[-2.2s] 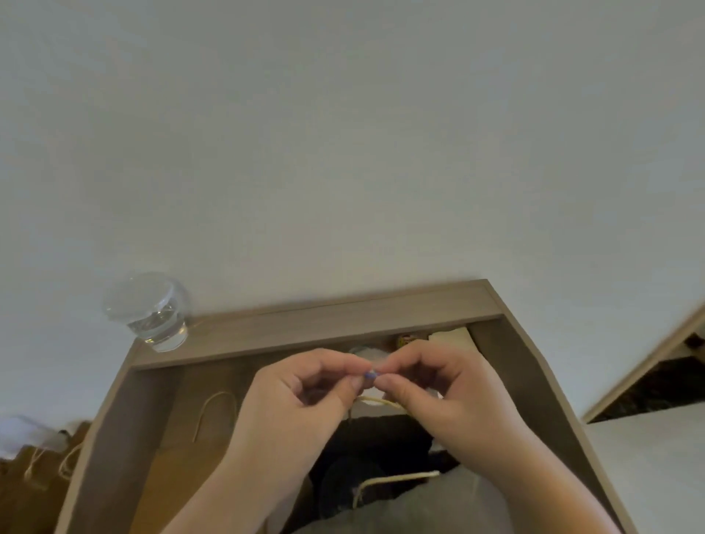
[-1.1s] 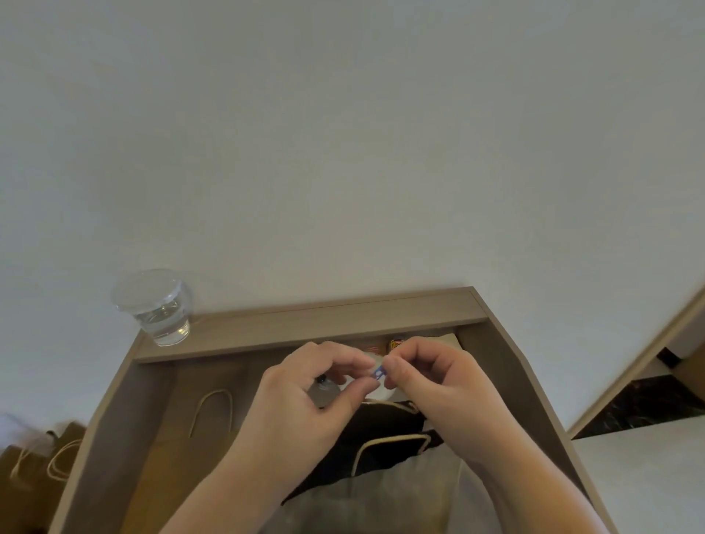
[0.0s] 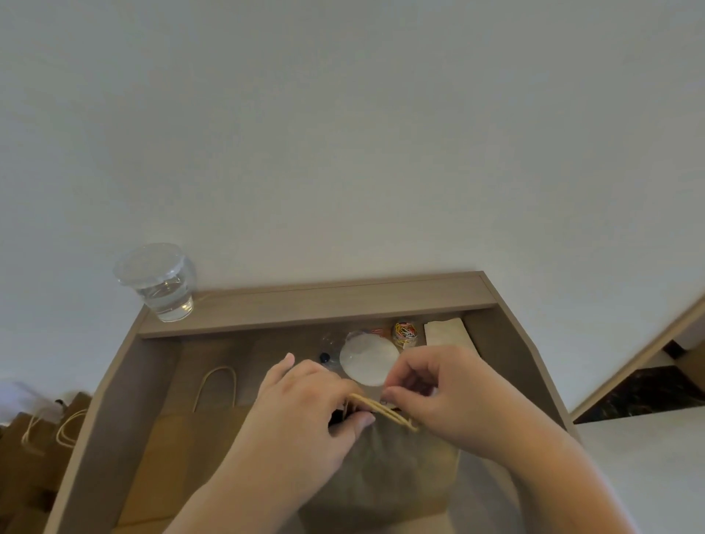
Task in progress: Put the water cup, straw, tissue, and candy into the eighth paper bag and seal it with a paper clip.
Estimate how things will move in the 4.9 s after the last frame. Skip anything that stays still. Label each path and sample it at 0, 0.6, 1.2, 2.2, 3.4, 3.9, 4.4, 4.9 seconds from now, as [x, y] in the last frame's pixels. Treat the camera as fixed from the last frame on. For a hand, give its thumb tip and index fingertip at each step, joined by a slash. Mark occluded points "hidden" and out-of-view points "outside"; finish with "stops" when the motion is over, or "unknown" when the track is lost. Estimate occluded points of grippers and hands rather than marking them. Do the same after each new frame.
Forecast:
brown paper bag with handles: [377, 462] [375, 478] [378, 480] [365, 487] [377, 479] outside outside hidden
left hand: [374, 414]/[366, 404] [379, 419]/[365, 410] [378, 419]/[378, 407] [337, 433]/[352, 420] [275, 448]/[271, 432] unknown
right hand: [386, 393]/[389, 401] [376, 413]/[378, 419] [379, 420]/[372, 421] [364, 418]/[368, 425] [443, 396]/[405, 374] unknown

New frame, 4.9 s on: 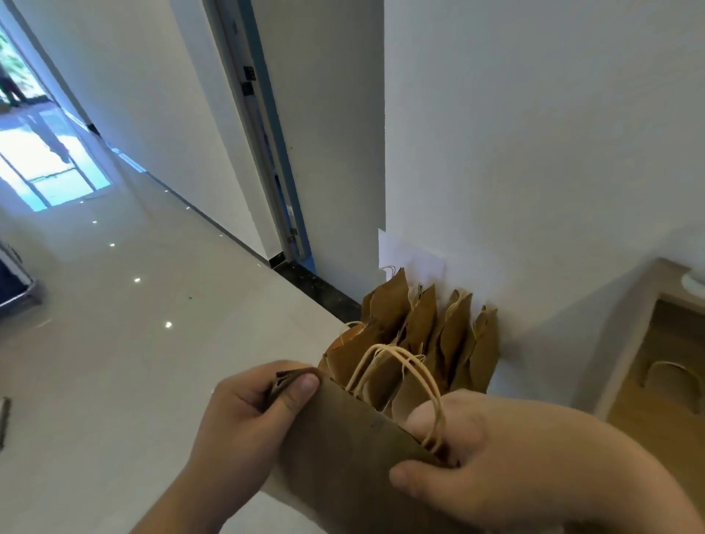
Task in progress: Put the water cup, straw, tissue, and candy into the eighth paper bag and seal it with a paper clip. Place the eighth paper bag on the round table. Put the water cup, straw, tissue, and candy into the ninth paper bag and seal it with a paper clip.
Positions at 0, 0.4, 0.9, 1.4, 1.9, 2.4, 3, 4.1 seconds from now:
brown paper bag with handles: [358, 462] [431, 372] [437, 401] [429, 386] [454, 395] stops
brown paper bag with handles: [655, 440] [655, 440] [655, 440] [655, 440] [655, 440] [655, 440] [654, 480] outside
left hand: [307, 385]/[323, 374] [417, 300]/[424, 285] [393, 281]/[405, 267] [366, 293]/[373, 281] [403, 312]/[416, 298] [572, 359]/[582, 327] [667, 426]/[663, 408] outside
right hand: [377, 473]/[394, 477] [441, 357]/[445, 383] [452, 403]/[446, 408] [437, 386]/[434, 396] [435, 393]/[462, 397] [692, 425]/[668, 411] outside outside

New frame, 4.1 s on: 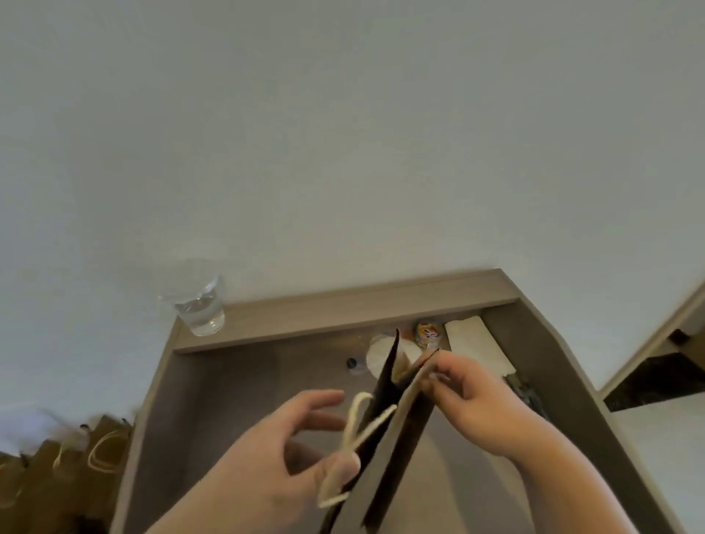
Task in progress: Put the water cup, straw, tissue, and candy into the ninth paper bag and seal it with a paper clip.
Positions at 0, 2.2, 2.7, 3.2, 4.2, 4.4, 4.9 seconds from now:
brown paper bag with handles: [380, 446] hidden hidden [170, 502] [336, 449] [344, 444] [354, 436]
clear lidded water cup: [196, 298] [196, 298] [187, 301] [209, 304] [353, 353] [374, 364] [353, 452]

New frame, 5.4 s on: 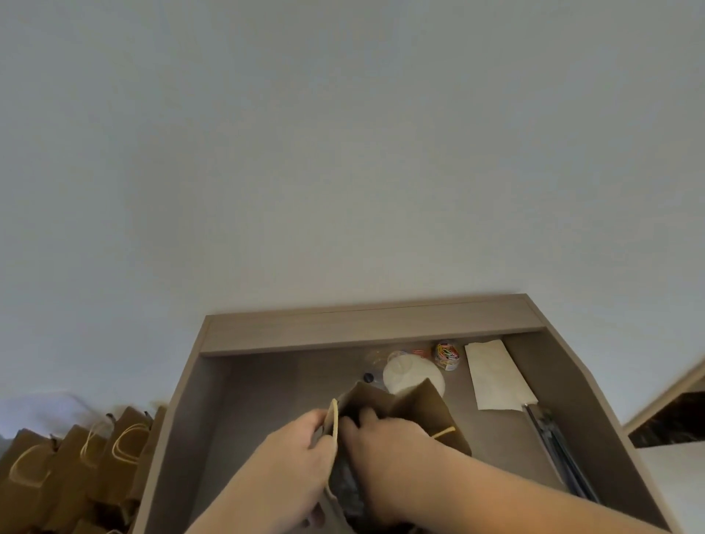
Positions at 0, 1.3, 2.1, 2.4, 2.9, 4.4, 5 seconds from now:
brown paper bag with handles: [397, 457] [426, 460] [433, 461] [433, 460] [425, 461] [432, 434] [419, 441]
clear lidded water cup: [350, 484] [417, 470] [417, 470] [417, 470] [417, 470] [417, 470] hidden
white paper tissue: [497, 377] [497, 377] [497, 377] [497, 377] [497, 377] [491, 363] [397, 384]
left hand: [330, 440]/[357, 429] [367, 409]/[379, 391] [396, 420]/[389, 382] [392, 419]/[389, 387] [387, 412]/[381, 389] [392, 408]/[384, 366] [382, 425]/[381, 397]
right hand: [358, 490]/[344, 425] [450, 367]/[429, 372] [557, 473]/[555, 472] [555, 474]/[550, 472] [545, 410]/[555, 413] [482, 379]/[476, 376] [403, 430]/[372, 410]

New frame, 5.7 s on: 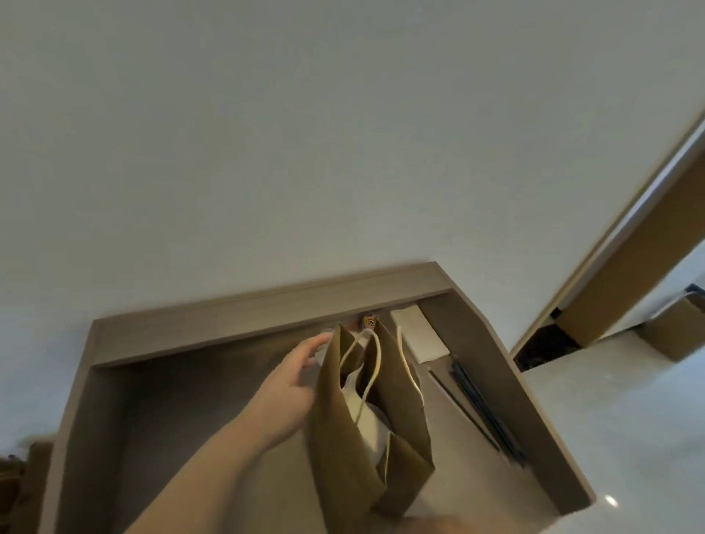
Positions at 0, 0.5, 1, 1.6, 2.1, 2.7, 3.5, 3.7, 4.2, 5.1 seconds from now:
brown paper bag with handles: [369, 429] [363, 444] [362, 428] [367, 429] [372, 422] [369, 430] [369, 442] [369, 442] [369, 442] [387, 435]
pink paper clip: hidden hidden hidden hidden hidden hidden [381, 344] [359, 337] [357, 352] [364, 370]
left hand: [323, 392]/[335, 338] [328, 464]/[316, 444] [336, 437]/[294, 358] [337, 404]/[337, 391] [344, 405]/[335, 395] [337, 412]/[330, 397] [306, 356]/[334, 356] [348, 334]/[363, 356] [357, 339]/[365, 356] [380, 448]/[362, 365]
right hand: outside [405, 469]/[399, 440] [408, 402]/[411, 337] [406, 339]/[387, 367] [372, 320]/[374, 326] [380, 318]/[383, 328] [379, 337]/[377, 338] [363, 332]/[361, 332] [363, 345]/[360, 342] [363, 362]/[366, 368]

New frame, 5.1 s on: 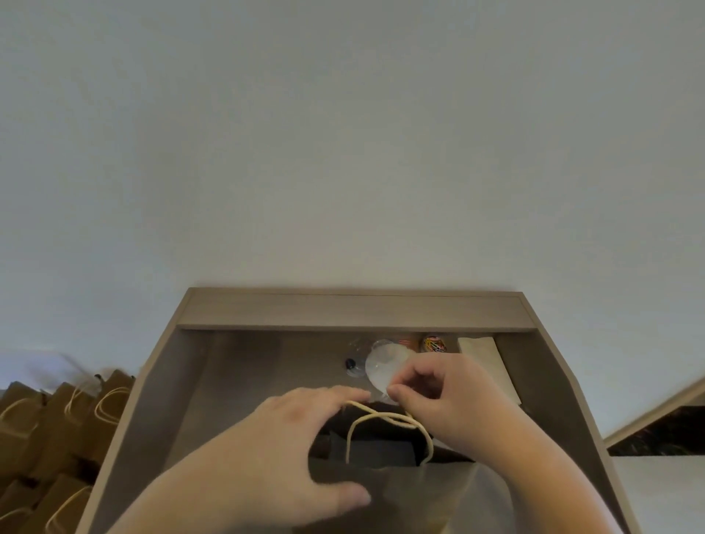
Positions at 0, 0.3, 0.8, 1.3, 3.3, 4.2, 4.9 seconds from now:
brown paper bag with handles: [391, 479] [375, 493] [369, 504] [376, 503] hidden outside outside
pink paper clip: [386, 397] [382, 411] [375, 438] hidden hidden outside hidden
left hand: [368, 492]/[378, 394] [378, 435]/[375, 428] [375, 437]/[378, 431] [379, 437]/[377, 434] unknown
right hand: [388, 389]/[388, 397] [380, 415]/[376, 418] [377, 432]/[374, 442] [371, 428]/[372, 442] unknown

